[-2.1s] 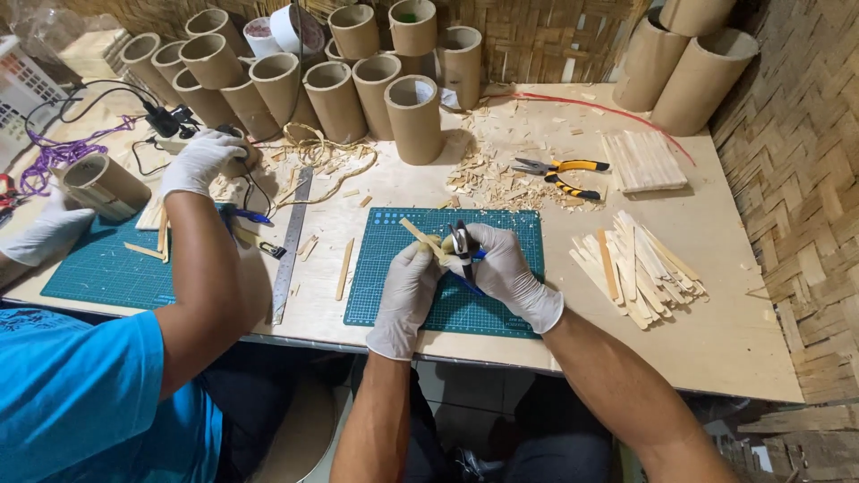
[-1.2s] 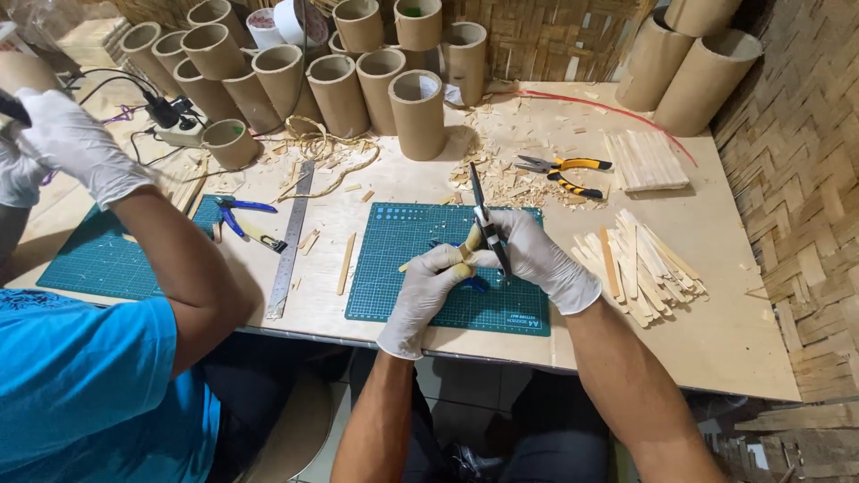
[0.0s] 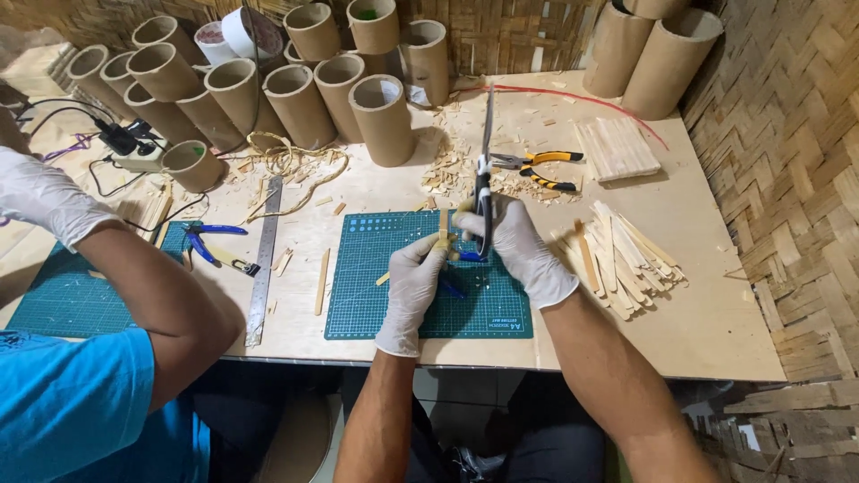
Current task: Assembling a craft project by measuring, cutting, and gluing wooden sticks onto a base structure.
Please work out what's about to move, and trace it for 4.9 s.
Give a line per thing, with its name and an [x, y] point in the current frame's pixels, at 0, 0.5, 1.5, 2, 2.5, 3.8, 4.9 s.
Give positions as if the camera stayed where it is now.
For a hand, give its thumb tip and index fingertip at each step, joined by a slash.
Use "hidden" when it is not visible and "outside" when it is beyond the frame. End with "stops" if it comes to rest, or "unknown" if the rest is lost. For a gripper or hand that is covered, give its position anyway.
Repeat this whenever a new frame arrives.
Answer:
black and white scissors: [483, 181] [460, 224] [539, 221] [540, 239] [521, 251] [515, 297] [509, 285]
pale wooden craft stick: [444, 228] [452, 233] [485, 244] [493, 252] [489, 256] stops
left hand: [445, 249]/[452, 237] [451, 259]/[458, 242] [481, 270]/[470, 254] [485, 274]/[481, 249] [487, 276]/[498, 277] stops
right hand: [453, 222]/[463, 212] [448, 253]/[458, 225] [486, 247]/[506, 235] [484, 262]/[506, 243] [482, 267]/[499, 250] [539, 324]/[564, 318] [536, 309]/[564, 315]

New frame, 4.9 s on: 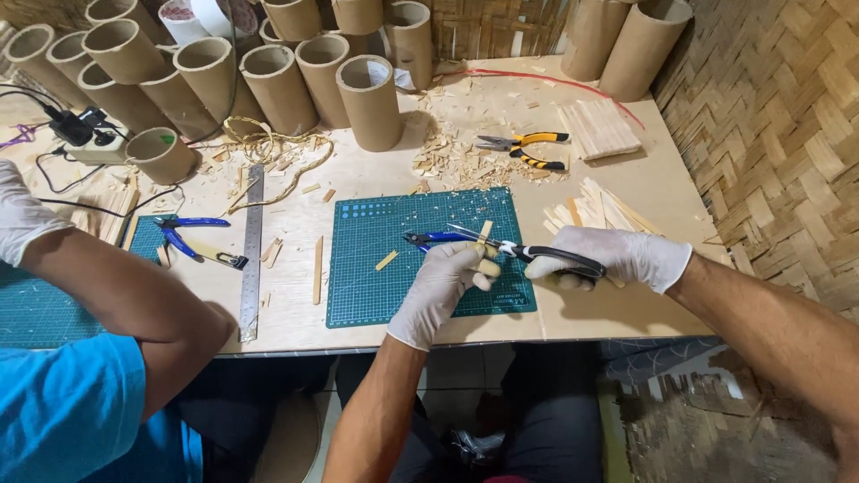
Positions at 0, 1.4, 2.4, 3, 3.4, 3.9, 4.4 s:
black and white scissors: [517, 250] [533, 231] stops
pale wooden craft stick: [483, 239] hidden hidden hidden [391, 252] [410, 261] [411, 265]
short wooden stick piece: [387, 260] hidden hidden [443, 225] [431, 239] [413, 258] [412, 264]
left hand: [482, 252]/[492, 253] [419, 235]/[431, 231] [350, 248]/[346, 232] [369, 255]/[366, 241] [398, 261]/[390, 254] [422, 273]/[412, 263] [418, 274]/[412, 260]
right hand: [531, 280]/[558, 284] [537, 265]/[552, 254] [379, 249]/[382, 246] [445, 222]/[446, 209] [429, 236]/[425, 225] [415, 257]/[410, 247] [414, 271]/[406, 254]

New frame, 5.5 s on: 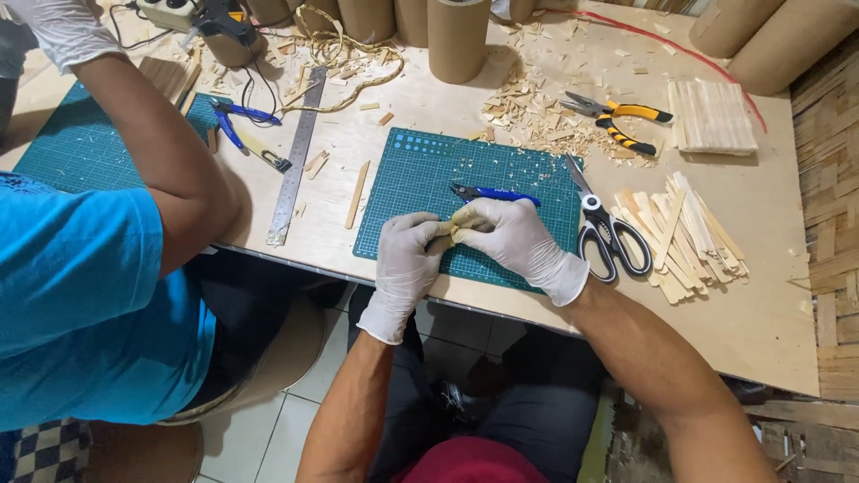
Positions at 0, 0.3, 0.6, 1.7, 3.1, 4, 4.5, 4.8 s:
tan wooden craft stick: [357, 195] [357, 195] [357, 195] [357, 195] [357, 195] [388, 156] [456, 179] [444, 168]
left hand: [452, 241]/[449, 234] [451, 239]/[450, 233] [448, 240]/[449, 232] [456, 236]/[450, 222] [373, 214]/[363, 200] [392, 192]/[382, 176] [457, 198]/[462, 187] [454, 193]/[459, 171]
right hand: [455, 239]/[454, 223] [456, 238]/[452, 226] [454, 237]/[453, 225] [462, 242]/[455, 229] [467, 235]/[462, 225] [445, 242]/[455, 226] [639, 175]/[653, 174] [661, 199]/[706, 189]

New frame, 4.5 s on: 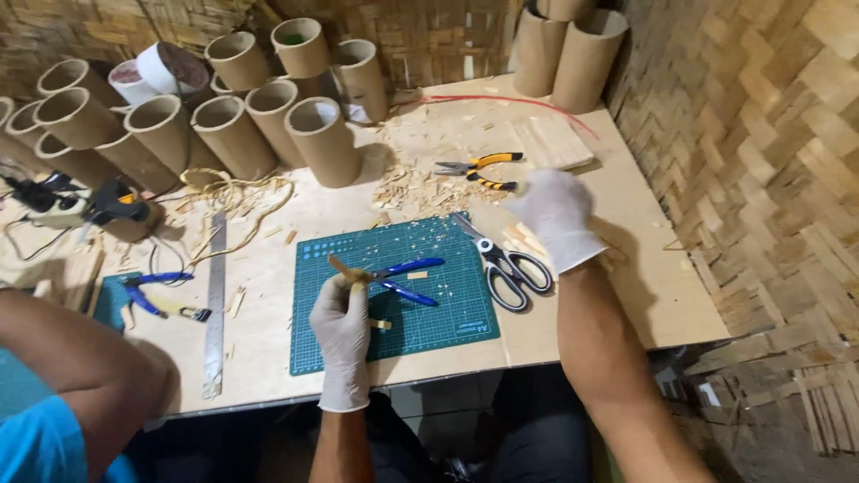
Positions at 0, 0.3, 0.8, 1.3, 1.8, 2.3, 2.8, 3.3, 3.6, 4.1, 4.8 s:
tan wooden craft stick: [345, 270] [330, 265] [313, 266] [338, 274] [359, 266] [353, 264] [348, 268] [353, 266] [350, 270] [317, 276] [320, 278]
pale wooden craft stick: hidden hidden [506, 207] [354, 259] [361, 263] [357, 263] [353, 266] [357, 263] [353, 267] [321, 275] [323, 279]
left hand: [363, 279]/[363, 269] [358, 277]/[355, 257] [340, 277]/[333, 256] [356, 274]/[344, 264] [372, 276]/[356, 263] [369, 277]/[359, 266] [363, 279]/[360, 271] [367, 282]/[357, 275] [359, 280]/[355, 269] [332, 277]/[337, 276] [302, 273]/[297, 258]
right hand: [513, 203]/[525, 197] [542, 214]/[573, 194] [507, 186]/[504, 168] [356, 249]/[349, 237] [349, 256]/[346, 241] [345, 264]/[342, 235] [343, 262]/[343, 247] [347, 266]/[347, 243] [344, 270]/[339, 239] [352, 286]/[348, 270] [345, 287]/[340, 278]

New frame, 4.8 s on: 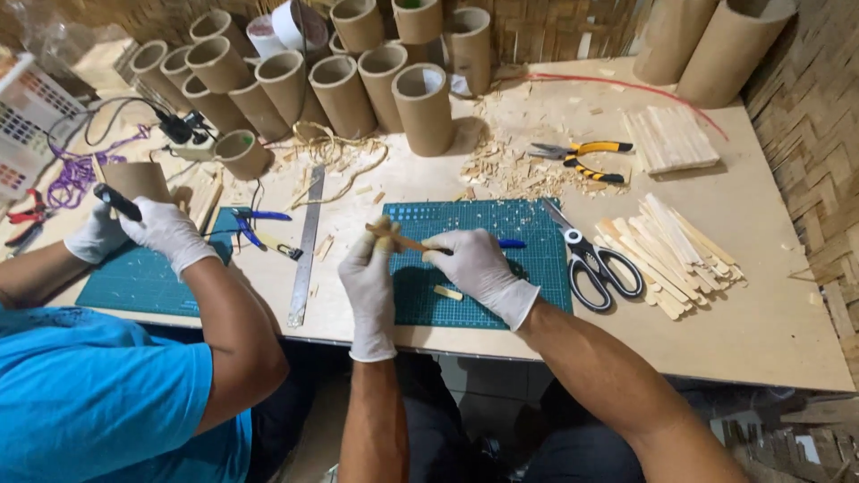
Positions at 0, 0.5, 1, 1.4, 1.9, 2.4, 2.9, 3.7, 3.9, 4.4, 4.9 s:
tan wooden craft stick: [407, 241] [410, 240] [409, 233] [411, 243] [428, 240] [429, 238] [412, 238] [389, 247] [390, 244] [376, 238] [399, 231]
pale wooden craft stick: [408, 243] [411, 241] [410, 234] [411, 243] [411, 242] [412, 240] [412, 238] [389, 248] [390, 246] [376, 239] [399, 233]
left hand: [392, 233]/[389, 219] [390, 230]/[387, 218] [405, 225]/[401, 213] [418, 240]/[424, 235] [433, 248]/[435, 247] [433, 244]/[438, 256] [422, 242]/[425, 239] [390, 246]/[394, 236] [372, 244]/[385, 225] [372, 233]/[386, 243] [401, 235]/[415, 245]
right hand: [426, 255]/[422, 246] [427, 252]/[421, 244] [423, 253]/[420, 242] [433, 232]/[424, 221] [419, 238]/[422, 224] [425, 239]/[425, 223] [435, 226]/[432, 206] [422, 268]/[417, 258] [420, 269]/[418, 259] [444, 237]/[441, 227] [574, 263]/[592, 250]

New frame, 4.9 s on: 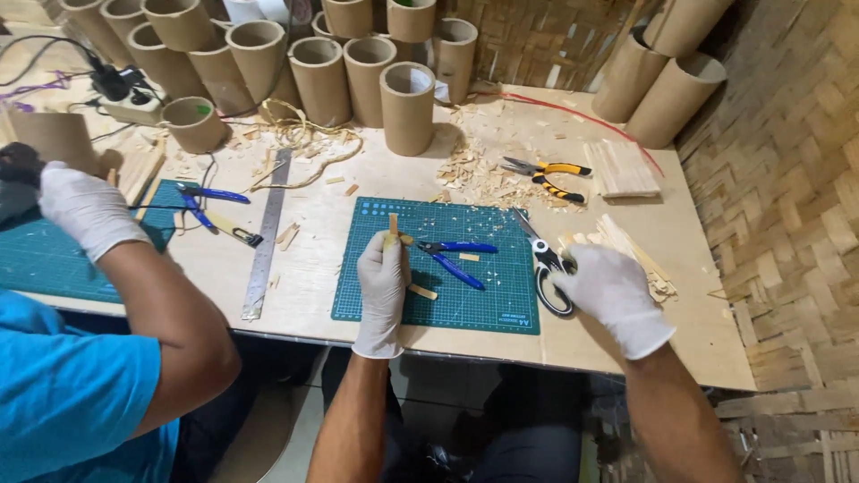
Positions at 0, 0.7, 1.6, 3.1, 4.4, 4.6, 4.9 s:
black and white scissors: [546, 259] [559, 253] [577, 360] [559, 356] [519, 240] [517, 234] [513, 232]
tan wooden craft stick: [393, 229] [400, 232] [541, 317] [547, 314] hidden hidden hidden
pale wooden craft stick: [393, 231] [400, 234] [542, 317] [549, 314] hidden hidden hidden
left hand: [395, 233]/[409, 244] [394, 234]/[416, 238] [537, 326]/[549, 340] [549, 318]/[548, 347] [487, 210]/[486, 221] stops
right hand: [551, 276]/[565, 265] [581, 298]/[578, 281] [580, 419]/[554, 393] [540, 374]/[547, 412] [509, 239]/[515, 272] [508, 240]/[509, 266] [505, 237]/[504, 262]

